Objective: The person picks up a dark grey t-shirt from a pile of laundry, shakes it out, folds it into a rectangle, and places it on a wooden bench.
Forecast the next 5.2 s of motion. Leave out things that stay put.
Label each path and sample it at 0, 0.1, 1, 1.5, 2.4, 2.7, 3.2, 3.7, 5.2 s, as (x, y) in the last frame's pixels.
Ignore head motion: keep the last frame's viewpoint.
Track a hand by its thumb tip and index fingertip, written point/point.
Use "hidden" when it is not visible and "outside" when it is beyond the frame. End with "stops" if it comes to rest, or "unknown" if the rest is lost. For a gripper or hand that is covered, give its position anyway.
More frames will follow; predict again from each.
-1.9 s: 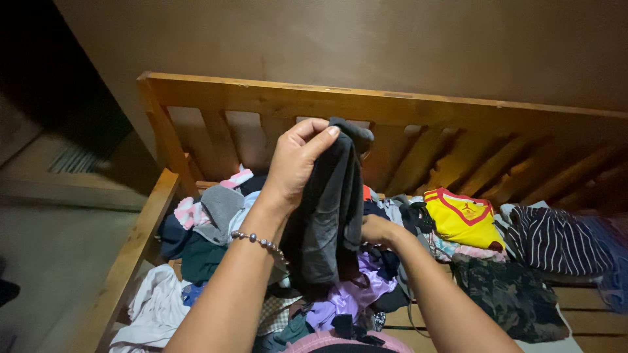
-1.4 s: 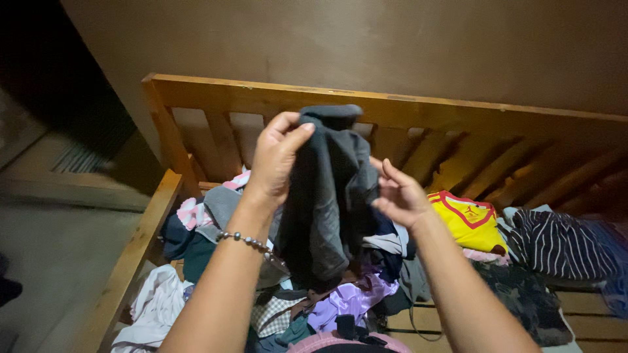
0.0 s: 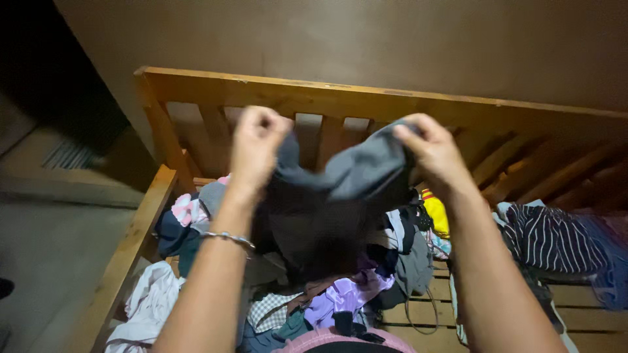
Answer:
dark grey printed t-shirt: (336, 206) (338, 210) (310, 169) (340, 196) (325, 198) (322, 195) (335, 171) (333, 177) (322, 197)
left hand: (290, 121)/(281, 122) (333, 150)/(320, 127) (231, 79)/(242, 84) (348, 167)/(337, 143) (322, 142)/(319, 138) (316, 138)/(314, 135) (260, 103)/(257, 106) (265, 115)/(265, 103) (323, 124)/(335, 129)
right hand: (398, 132)/(397, 131) (370, 136)/(367, 137) (407, 152)/(400, 146) (356, 121)/(349, 120) (338, 159)/(337, 150) (357, 149)/(362, 147) (469, 101)/(471, 96) (472, 118)/(469, 125) (359, 180)/(340, 177)

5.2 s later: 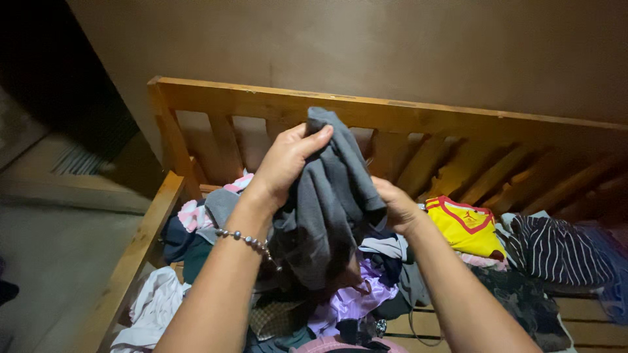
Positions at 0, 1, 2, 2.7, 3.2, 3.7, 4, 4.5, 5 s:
dark grey printed t-shirt: (326, 201) (332, 200) (319, 194) (322, 195) (363, 192) (359, 186) (359, 191) (355, 188) (339, 239)
left hand: (328, 129)/(339, 134) (308, 136)/(318, 140) (297, 114)/(312, 118) (279, 118)/(296, 124) (229, 126)/(236, 117) (184, 124)/(169, 108) (186, 145)/(195, 140) (197, 138)/(202, 150) (359, 178)/(356, 179)
right hand: (363, 185)/(344, 181) (404, 148)/(394, 142) (353, 212)/(346, 202) (406, 163)/(412, 163) (510, 129)/(519, 126) (556, 125)/(563, 120) (548, 124)/(551, 118) (552, 116)/(556, 107) (341, 202)/(342, 155)

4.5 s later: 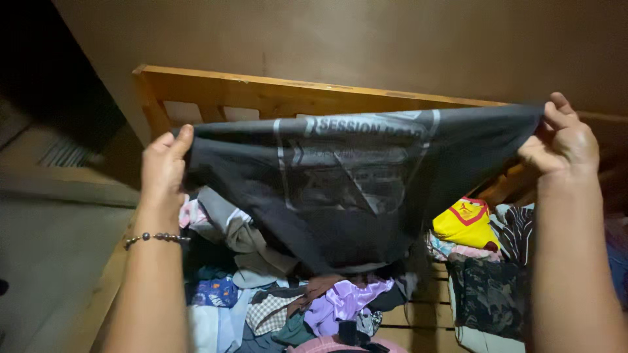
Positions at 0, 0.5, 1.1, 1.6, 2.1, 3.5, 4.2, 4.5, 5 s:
dark grey printed t-shirt: (351, 181) (335, 235) (374, 189) (379, 195) (378, 200) (358, 214) (355, 225) (340, 185) (337, 179)
left hand: (188, 131)/(193, 144) (356, 173)/(353, 174) (317, 204)/(314, 201) (275, 216)/(273, 210) (268, 195)/(271, 206) (317, 197)/(303, 161) (348, 173)/(356, 182) (319, 112)/(349, 119) (298, 96)/(337, 95)
right hand: (550, 108)/(554, 98) (337, 196)/(338, 149) (423, 79)/(431, 82) (462, 83)/(464, 81) (467, 99)/(469, 96) (375, 150)/(377, 148) (349, 169)/(352, 136) (357, 207)/(356, 190) (347, 197)/(330, 201)

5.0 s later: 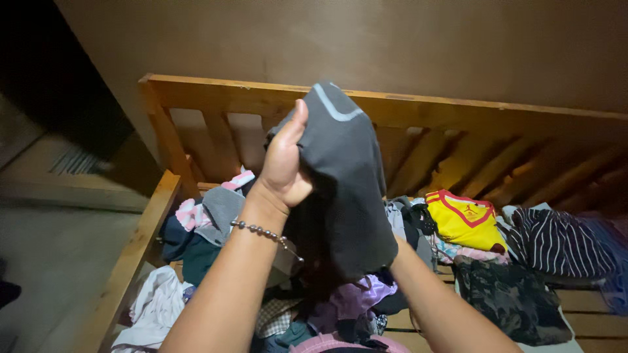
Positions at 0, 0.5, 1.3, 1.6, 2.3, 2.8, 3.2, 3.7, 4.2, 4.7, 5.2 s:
dark grey printed t-shirt: (339, 181) (315, 155) (312, 175) (340, 202) (394, 162) (349, 184) (349, 168) (350, 187) (348, 175) (353, 179) (363, 178)
left hand: (298, 100)/(336, 99) (213, 98)/(253, 91) (275, 93)/(308, 100) (325, 93)/(364, 118) (359, 160)/(365, 155) (239, 95)/(254, 97) (232, 104)/(245, 95) (230, 112)/(241, 104) (196, 102)/(206, 94) (210, 113)/(201, 102) (236, 142)/(232, 107)
right hand: (349, 200)/(334, 205) (437, 145)/(433, 148) (388, 229)/(381, 224) (338, 226)/(334, 236) (371, 136)/(367, 117) (446, 151)/(439, 140) (524, 139)/(512, 134) (504, 137)/(470, 144) (507, 124)/(514, 123) (532, 119)/(525, 124) (522, 126)/(517, 115)

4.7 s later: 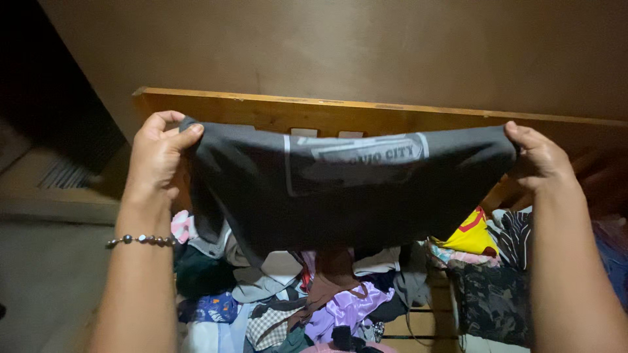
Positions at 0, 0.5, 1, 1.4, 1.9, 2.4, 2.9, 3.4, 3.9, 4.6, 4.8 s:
dark grey printed t-shirt: (343, 188) (353, 187) (346, 192) (347, 199) (404, 153) (425, 210) (391, 223) (382, 223) (315, 230) (330, 216) (365, 179)
left hand: (198, 127)/(189, 116) (225, 154)/(221, 120) (217, 153)/(217, 136) (215, 158)/(214, 147) (249, 176)/(251, 167) (304, 245)/(305, 243) (342, 166)/(347, 173) (319, 156)/(318, 164) (323, 149)/(338, 151) (331, 154)/(332, 154) (346, 221)/(338, 178)
right hand: (511, 126)/(505, 131) (503, 133)/(498, 123) (489, 155)/(493, 142) (490, 150)/(492, 147) (491, 131)/(495, 123) (418, 185)/(418, 176) (400, 201)/(398, 191) (368, 208)/(364, 195) (350, 223)/(340, 206) (360, 156)/(337, 157) (420, 95)/(393, 87)

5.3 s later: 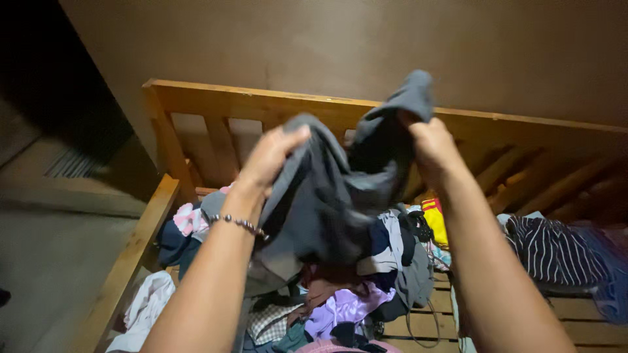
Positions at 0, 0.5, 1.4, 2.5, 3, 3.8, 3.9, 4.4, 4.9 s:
dark grey printed t-shirt: (339, 191) (340, 184) (342, 189) (354, 164) (350, 169) (356, 173) (356, 173) (358, 178) (340, 198)
left hand: (305, 133)/(315, 137) (351, 141)/(353, 121) (285, 173)/(320, 190) (210, 105)/(223, 107) (210, 101)/(222, 103) (222, 118)/(218, 104) (231, 130)/(225, 106) (226, 133)/(225, 117) (224, 138)/(222, 132)
right hand: (403, 113)/(394, 112) (366, 164)/(352, 142) (421, 114)/(364, 115) (508, 106)/(509, 94) (533, 102)/(537, 90) (519, 114)/(518, 99) (505, 134)/(512, 101) (502, 133)/(506, 116) (476, 161)/(480, 158)

